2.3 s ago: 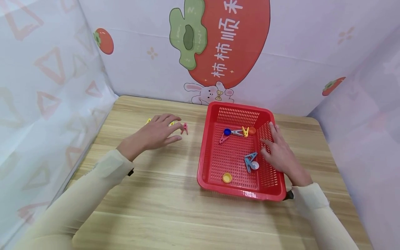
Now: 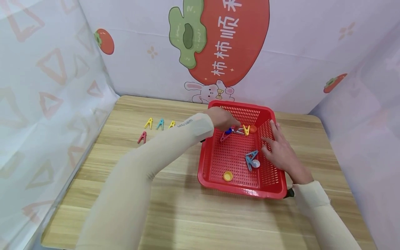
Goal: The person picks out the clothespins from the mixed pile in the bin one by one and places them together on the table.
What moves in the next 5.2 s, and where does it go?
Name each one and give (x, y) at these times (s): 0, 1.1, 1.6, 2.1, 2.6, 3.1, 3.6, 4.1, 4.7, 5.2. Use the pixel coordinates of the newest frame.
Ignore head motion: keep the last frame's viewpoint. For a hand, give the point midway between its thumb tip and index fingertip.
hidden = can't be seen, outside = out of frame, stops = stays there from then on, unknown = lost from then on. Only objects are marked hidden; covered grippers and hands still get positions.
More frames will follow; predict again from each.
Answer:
pink clothespin: (224, 137) hidden hidden hidden hidden hidden hidden (240, 144) (231, 136) (215, 131)

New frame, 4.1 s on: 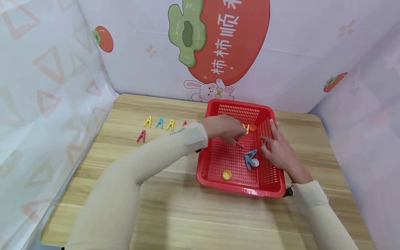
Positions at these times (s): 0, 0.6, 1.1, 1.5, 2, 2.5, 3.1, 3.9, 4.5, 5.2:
pink clothespin: (239, 143) (231, 135) (214, 130) (191, 125) (163, 125) (145, 132) (147, 133) (155, 135) stops
left hand: (237, 145) (228, 138) (211, 135) (189, 131) (160, 130) (142, 136) (144, 137) (151, 139) (152, 139) (159, 136)

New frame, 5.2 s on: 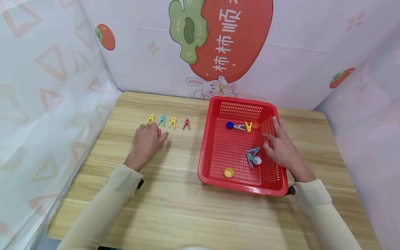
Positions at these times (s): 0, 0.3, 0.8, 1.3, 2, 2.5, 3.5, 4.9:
light blue clothespin: (254, 151) (254, 151) (254, 151) (254, 151) (254, 151) (257, 150) (249, 143) (240, 142)
left hand: (160, 134) (176, 129) (202, 128) (228, 132) (247, 150) (250, 163) (243, 149) (248, 163)

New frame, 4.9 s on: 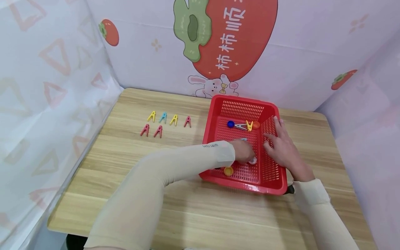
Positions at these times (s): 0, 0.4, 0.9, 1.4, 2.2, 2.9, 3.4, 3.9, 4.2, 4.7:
light blue clothespin: hidden hidden hidden hidden (203, 127) (184, 128) (175, 131) (173, 134) stops
left hand: (249, 162) (246, 158) (246, 153) (239, 148) (207, 134) (185, 132) (176, 135) (173, 137) stops

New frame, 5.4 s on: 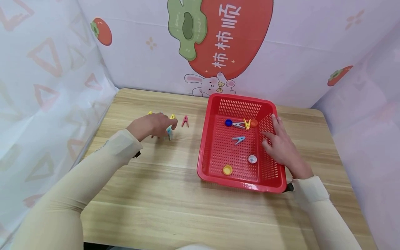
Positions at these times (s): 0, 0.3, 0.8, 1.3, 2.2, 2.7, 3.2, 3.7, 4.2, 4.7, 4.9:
left hand: (169, 132) (177, 129) (202, 126) (221, 131) (236, 137) (242, 135) (238, 136) (239, 139) stops

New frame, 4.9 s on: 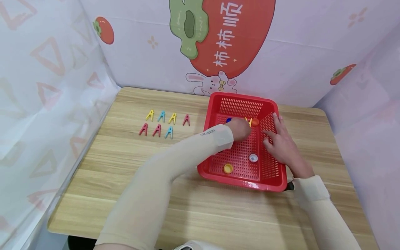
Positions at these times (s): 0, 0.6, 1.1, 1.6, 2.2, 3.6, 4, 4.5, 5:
light blue clothespin: hidden hidden hidden (220, 119) (200, 118) hidden hidden hidden (186, 132)
left hand: (243, 136) (237, 136) (226, 131) (215, 128) (195, 125) (182, 133) (183, 136) (185, 136) (186, 133)

